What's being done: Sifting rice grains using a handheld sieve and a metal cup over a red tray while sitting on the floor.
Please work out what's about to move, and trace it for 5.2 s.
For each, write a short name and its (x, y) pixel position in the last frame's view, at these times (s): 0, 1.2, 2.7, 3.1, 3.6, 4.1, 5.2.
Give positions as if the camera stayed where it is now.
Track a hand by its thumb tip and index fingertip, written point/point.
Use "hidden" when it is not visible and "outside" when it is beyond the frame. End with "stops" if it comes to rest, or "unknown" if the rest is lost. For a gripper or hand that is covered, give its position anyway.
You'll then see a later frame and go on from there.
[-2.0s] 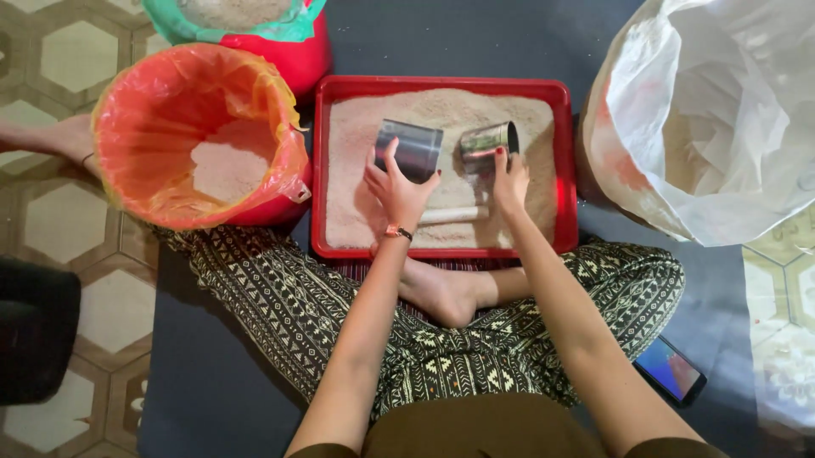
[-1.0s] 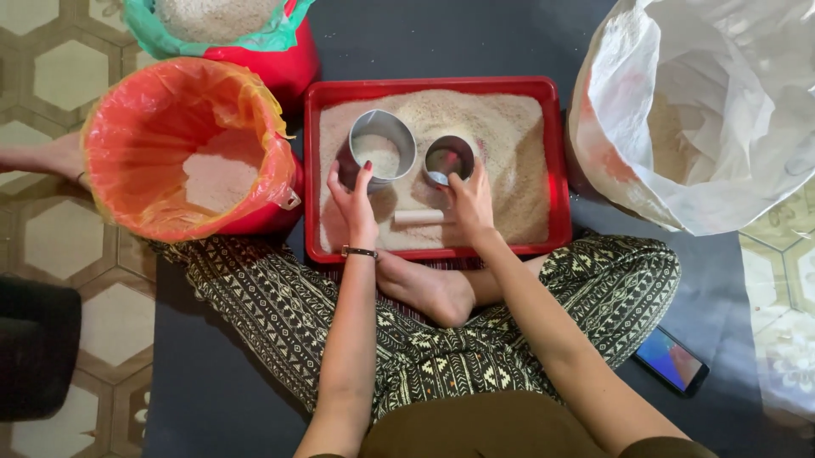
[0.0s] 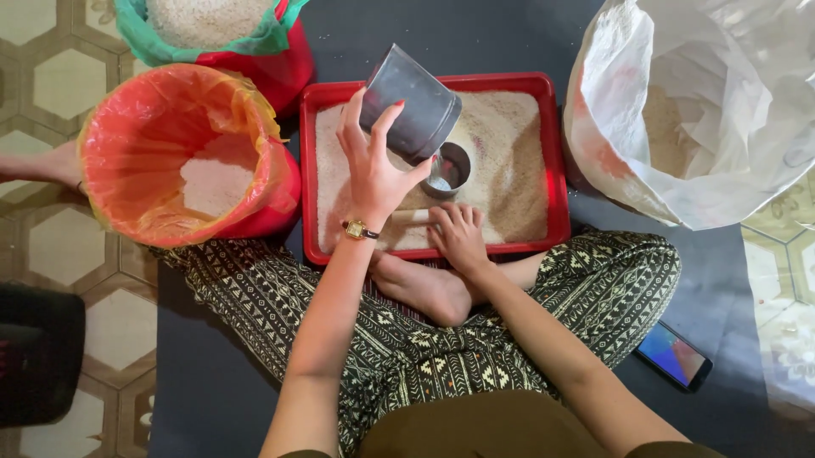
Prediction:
large grey metal cup: (410, 106) (354, 164) (354, 173) (361, 150) (357, 152) (354, 167) (411, 161)
small shiny steel cup: (446, 169) (446, 169) (305, 100) (261, 100) (252, 106) (387, 102) (484, 170)
white cylindrical stick: (420, 218) (444, 136) (432, 222) stops
left hand: (432, 154)/(403, 103) (383, 185)/(339, 152) (385, 192)/(341, 163) (384, 192)/(333, 164) (385, 192)/(333, 164) (384, 190)/(340, 161) (409, 163)/(381, 158)
right hand: (426, 229)/(429, 211) (451, 150)/(450, 131) (305, 141)/(306, 64) (245, 122)/(198, 110) (258, 129)/(193, 127) (389, 126)/(393, 85) (486, 183)/(490, 189)

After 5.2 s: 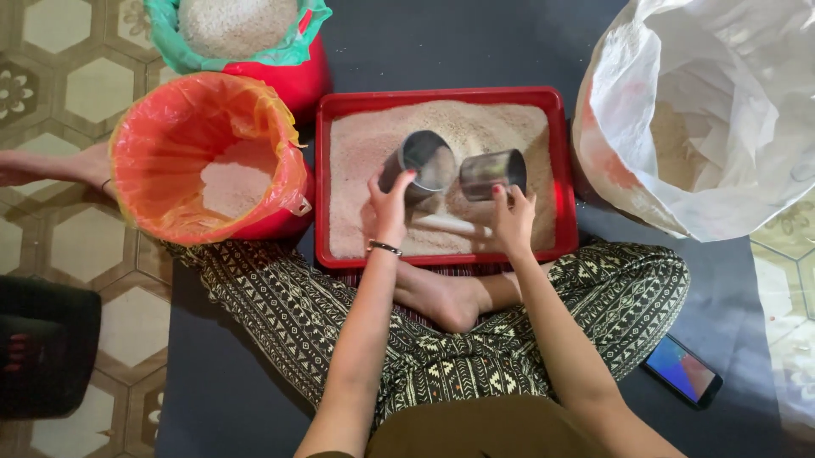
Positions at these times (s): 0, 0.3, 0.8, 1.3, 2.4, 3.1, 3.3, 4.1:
large grey metal cup: (419, 165) (391, 164) (391, 148) (419, 112) (373, 168) (370, 167) (370, 168) (376, 173)
small shiny steel cup: (492, 174) (459, 182) (453, 172) (453, 172) (453, 172) (453, 172) (453, 171) (324, 97)
white cylindrical stick: (452, 225) (452, 225) (452, 225) (452, 225) (453, 141) (449, 210) stops
left hand: (417, 167)/(389, 162) (380, 163)/(357, 165) (419, 166)/(364, 138) (442, 159)/(416, 111) (402, 192)/(359, 160) (406, 188)/(357, 160) (406, 190)/(356, 161) (408, 195)/(362, 166)
right hand: (493, 187)/(497, 193) (450, 204)/(456, 200) (447, 209)/(466, 187) (437, 229)/(446, 211) (452, 150)/(450, 133) (444, 203)/(484, 155) (432, 197)/(477, 141) (342, 141)/(322, 56)

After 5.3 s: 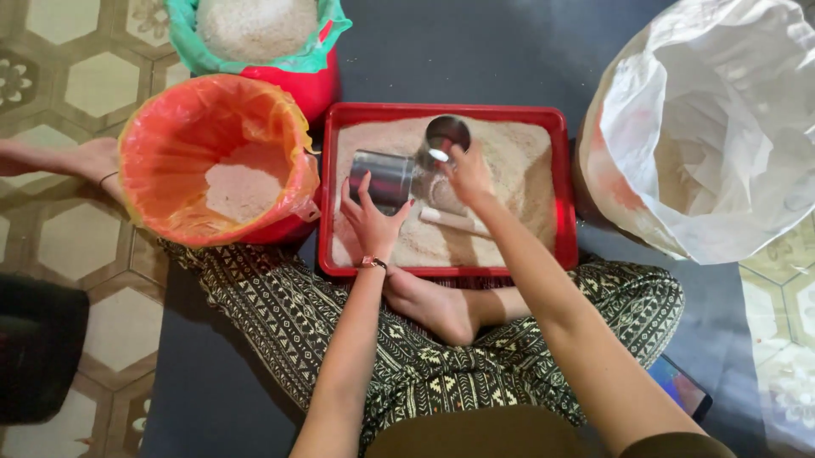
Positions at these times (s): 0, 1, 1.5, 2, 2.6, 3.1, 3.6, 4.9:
large grey metal cup: (381, 179) (415, 165) (405, 160) (427, 127) (441, 88) (386, 156) (377, 177) (376, 181)
small shiny steel cup: (444, 141) (483, 167) (465, 180) (451, 180) stops
white cylindrical stick: (456, 223) (456, 223) (456, 223) (456, 223) (456, 223) (468, 224) (455, 142) (452, 224)
left hand: (412, 204)/(370, 171) (408, 168)/(380, 167) (398, 167)/(369, 164) (450, 169)/(411, 119) (454, 141)/(444, 99) (410, 188)/(376, 152) (404, 202)/(361, 168) (404, 203)/(362, 169)
right hand: (438, 162)/(453, 155) (496, 180)/(490, 188) (453, 205)/(471, 200) (448, 227)/(464, 205) (452, 227)/(457, 213) (452, 232)/(454, 214) (445, 156)/(444, 138) (433, 199)/(463, 182)

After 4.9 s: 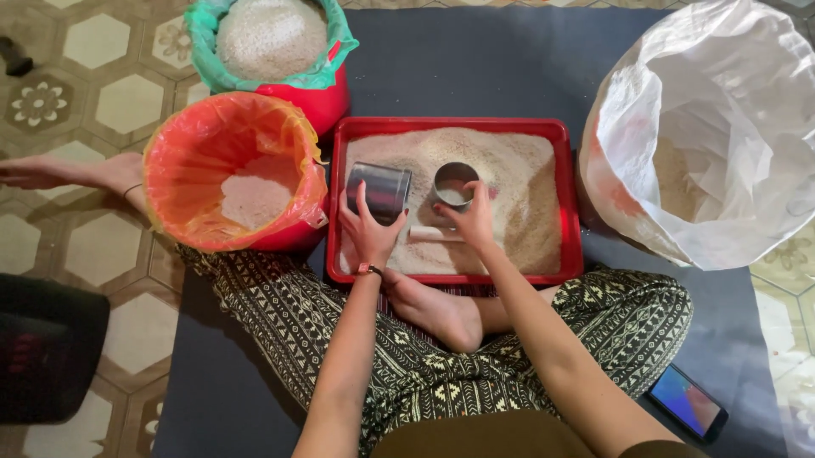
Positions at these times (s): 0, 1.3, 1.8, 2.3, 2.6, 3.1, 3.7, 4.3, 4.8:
large grey metal cup: (378, 191) (382, 177) (378, 191) (393, 178) (429, 180) (409, 184) (399, 185) (414, 150) (424, 132)
small shiny steel cup: (455, 187) (292, 118) (339, 124) (517, 162) (495, 180) (478, 202) (457, 190) stops
left hand: (406, 213)/(363, 180) (405, 215)/(359, 186) (406, 214)/(364, 184) (422, 198)/(381, 166) (456, 204)/(417, 167) (401, 189)/(378, 190) (387, 190)/(360, 192) (436, 186)/(402, 143) (445, 174)/(417, 132)
right hand: (435, 208)/(465, 190) (286, 148)/(254, 132) (354, 150)/(346, 105) (513, 163)/(528, 170) (497, 180)/(505, 190) (468, 225)/(482, 219) (450, 217)/(467, 194) (447, 238)/(453, 221) (449, 236)/(454, 219)

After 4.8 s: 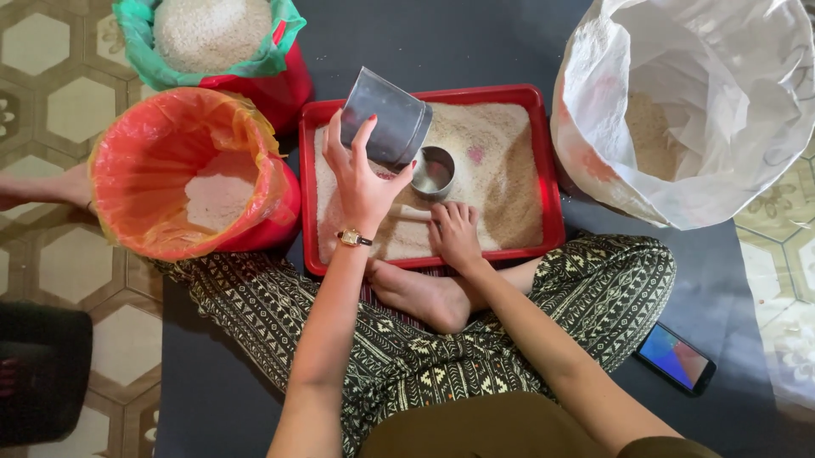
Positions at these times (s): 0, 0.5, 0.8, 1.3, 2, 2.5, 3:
large grey metal cup: (386, 118) (361, 163) (343, 182) stops
small shiny steel cup: (432, 173) (432, 173) (432, 173) (432, 173) (432, 173) (422, 180) (342, 129)
white cylindrical stick: (420, 215) (423, 219) (407, 197) (429, 142) (435, 224) (424, 224) (424, 224)
left hand: (413, 161)/(377, 119) (390, 191)/(350, 157) (375, 199)/(328, 174) stops
right hand: (427, 223)/(431, 206) (426, 225)/(428, 207) (414, 194)/(411, 184) (440, 147)/(433, 132) (442, 225)/(437, 205) (410, 204)/(442, 153) (345, 145)/(361, 82)

